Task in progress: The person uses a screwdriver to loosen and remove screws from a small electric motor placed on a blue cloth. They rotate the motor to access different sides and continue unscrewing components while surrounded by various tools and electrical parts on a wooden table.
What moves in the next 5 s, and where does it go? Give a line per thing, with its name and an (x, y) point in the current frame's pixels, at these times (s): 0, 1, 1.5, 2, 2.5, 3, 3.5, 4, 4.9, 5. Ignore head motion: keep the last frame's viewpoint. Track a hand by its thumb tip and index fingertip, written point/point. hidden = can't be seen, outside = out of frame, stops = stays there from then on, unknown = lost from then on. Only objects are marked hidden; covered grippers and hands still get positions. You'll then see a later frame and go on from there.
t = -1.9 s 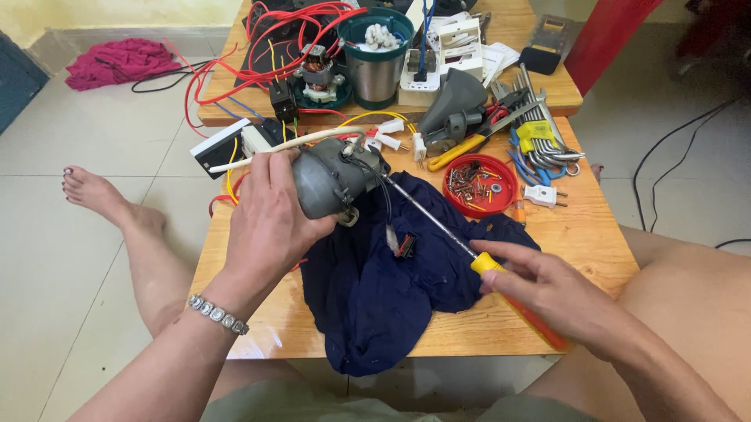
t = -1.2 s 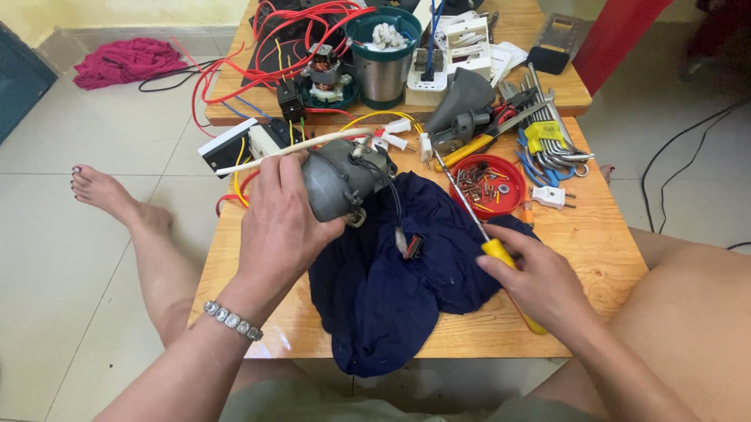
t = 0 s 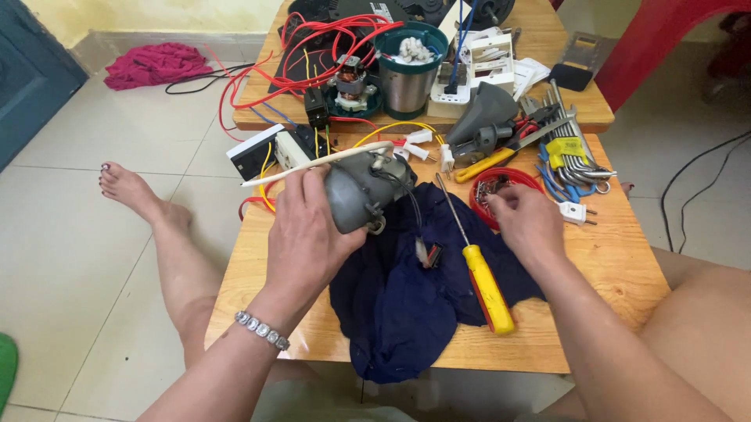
grey electric motor: (365, 190) (367, 209) (367, 220) (367, 217) (371, 205) (372, 213) (367, 223) (392, 200) (402, 207) (406, 206)
yellow and red screwdriver: (474, 258) (474, 258) (474, 258) (474, 258) (474, 258) (474, 258) (474, 258) (474, 258) (498, 270) (501, 269)
left hand: (362, 232)/(327, 169) (369, 245)/(328, 188) (363, 263)/(315, 197) (366, 259)/(324, 194) (354, 220)/(327, 179) (346, 216)/(334, 173) (344, 183)/(334, 218) (388, 157)/(363, 166) (399, 161)/(377, 176) (412, 158)/(384, 176)
right hand: (489, 202)/(497, 201) (423, 194)/(435, 192) (409, 218)/(430, 190) (421, 235)/(430, 191) (429, 231)/(439, 198) (438, 208)/(427, 225) (410, 230)/(411, 226) (416, 242)/(422, 233) (504, 299)/(526, 266) (502, 302)/(517, 276)

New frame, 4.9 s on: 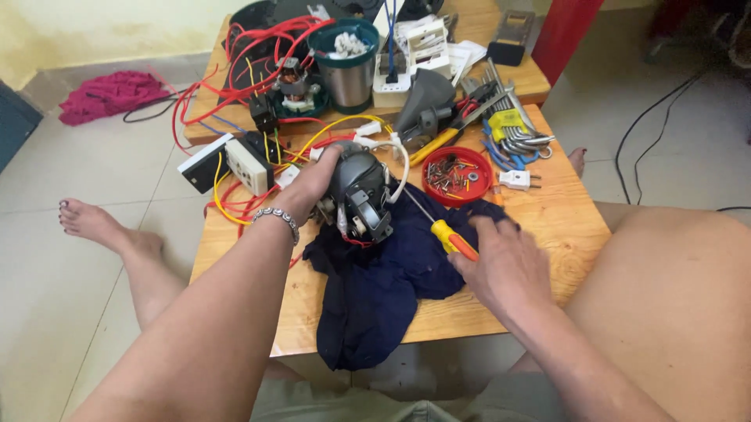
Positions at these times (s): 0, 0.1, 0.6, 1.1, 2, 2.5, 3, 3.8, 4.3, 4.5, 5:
yellow and red screwdriver: (442, 231) (443, 229) (518, 235) (474, 255) (463, 266) (460, 267) (460, 269) (458, 275) (458, 276) (461, 264) (459, 267)
left hand: (345, 147)/(331, 166) (356, 141)/(337, 165) (357, 132)/(341, 160) (353, 135)/(345, 165) (347, 137)/(352, 169) (347, 138)/(352, 170) (347, 137)/(348, 166) (354, 139)/(354, 169) (353, 142)/(343, 169) (347, 141)/(345, 168) (346, 140)/(348, 169)
right hand: (456, 259)/(474, 225) (454, 261)/(467, 236) (534, 251)/(534, 274) (497, 274)/(480, 279) (484, 283)/(470, 299) (480, 286)/(463, 298) (480, 288)/(465, 305) (464, 307)/(461, 284) (466, 312)/(469, 274) (471, 298)/(471, 256) (462, 304)/(461, 276)

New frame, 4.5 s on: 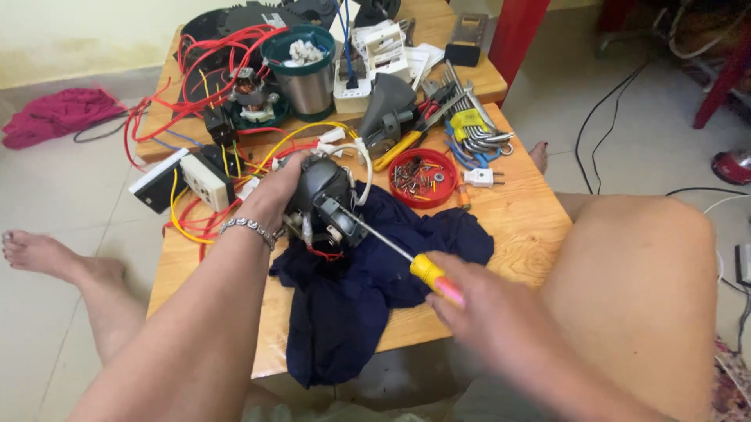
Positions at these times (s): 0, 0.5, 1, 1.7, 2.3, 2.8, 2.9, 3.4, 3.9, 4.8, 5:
yellow and red screwdriver: (422, 267) (421, 270) (416, 272) (411, 278) (410, 284) (416, 280) (418, 280) (403, 265) (412, 289) (409, 287) (408, 283)
right hand: (437, 300)/(436, 258) (427, 307)/(427, 278) (436, 315)/(421, 259) (444, 290)/(423, 296) (432, 304)/(417, 280) (419, 307)/(416, 277) (424, 310)/(428, 271) (428, 287)/(407, 282) (435, 306)/(414, 301) (434, 302)/(416, 305) (438, 297)/(426, 308)

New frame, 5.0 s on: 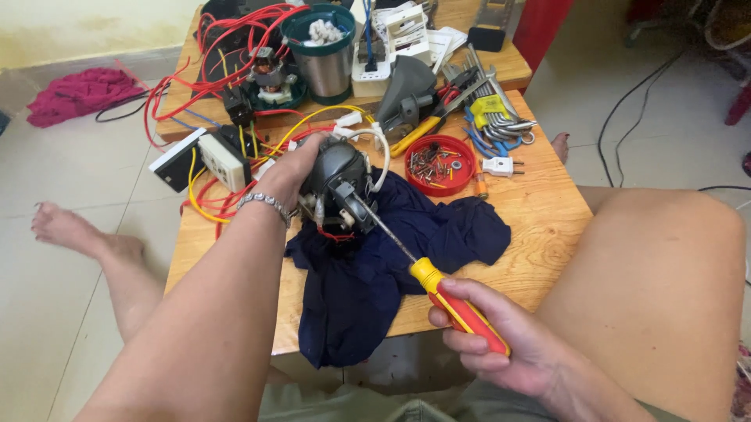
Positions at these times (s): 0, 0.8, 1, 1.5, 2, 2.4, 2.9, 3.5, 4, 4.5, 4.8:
right hand: (453, 285)/(440, 295) (435, 299)/(428, 255) (436, 297)/(429, 267) (436, 307)/(437, 263) (446, 286)/(415, 302) (439, 298)/(437, 256) (445, 290)/(427, 291) (455, 297)/(429, 299) (454, 292)/(420, 294) (437, 307)/(436, 258) (451, 288)/(426, 285)

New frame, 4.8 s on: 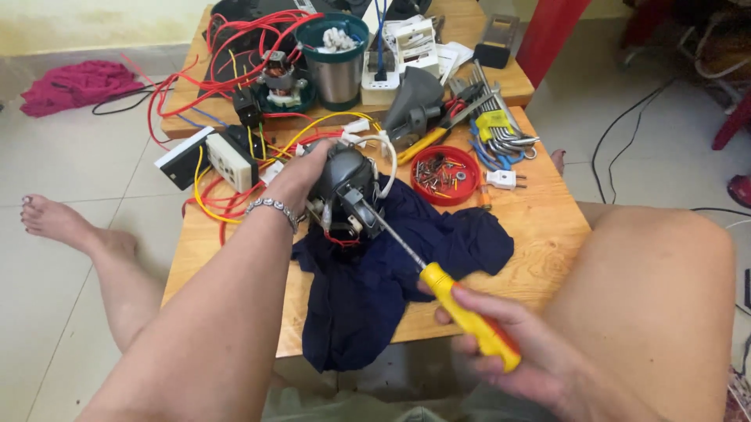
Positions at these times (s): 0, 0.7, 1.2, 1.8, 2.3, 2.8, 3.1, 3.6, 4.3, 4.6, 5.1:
grey electric motor: (347, 191) (347, 198) (347, 193) (349, 195) (345, 198) (347, 196) (347, 194) (348, 194) (338, 185) stops
yellow and red screwdriver: (434, 275) (425, 289) (430, 277) (436, 280) (437, 276) (435, 283) (434, 282) (442, 272) (436, 274) (437, 271) (430, 267)
left hand: (331, 143)/(330, 171) (331, 143)/(332, 172) (329, 143)/(328, 172) (331, 144)/(325, 173) (328, 146)/(329, 174) (331, 144)/(333, 173) (332, 143)/(333, 170) (323, 142)/(312, 168) (357, 206)/(334, 185) stops
right hand: (461, 297)/(435, 294) (448, 309)/(439, 296) (467, 293)/(434, 303) (463, 290)/(436, 287) (445, 310)/(445, 264) (446, 312)/(440, 279) (452, 298)/(444, 287) (450, 306)/(449, 269) (457, 300)/(443, 276) (458, 295)/(448, 280) (470, 276)/(431, 286)

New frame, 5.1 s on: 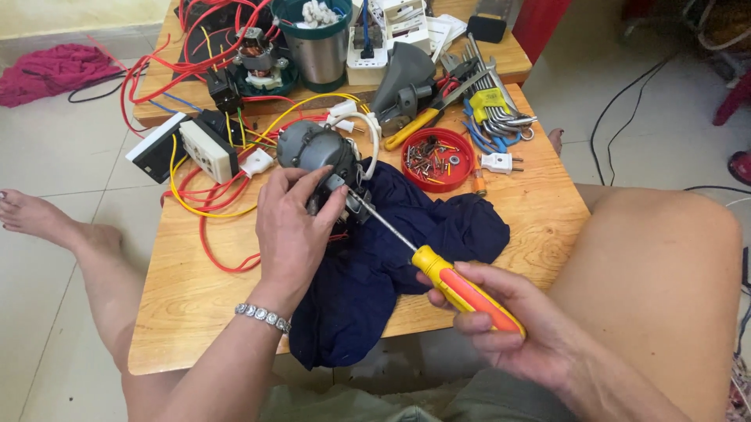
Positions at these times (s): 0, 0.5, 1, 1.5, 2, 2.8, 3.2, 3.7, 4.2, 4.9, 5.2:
right hand: (467, 269)/(426, 279) (442, 288)/(441, 253) (442, 287)/(429, 262) (440, 279)/(423, 271) (435, 292)/(423, 271) (439, 284)/(426, 261) (440, 277)/(427, 268) (435, 290)/(427, 262) (440, 279)/(429, 256) (439, 281)/(428, 251) (442, 286)/(425, 257)

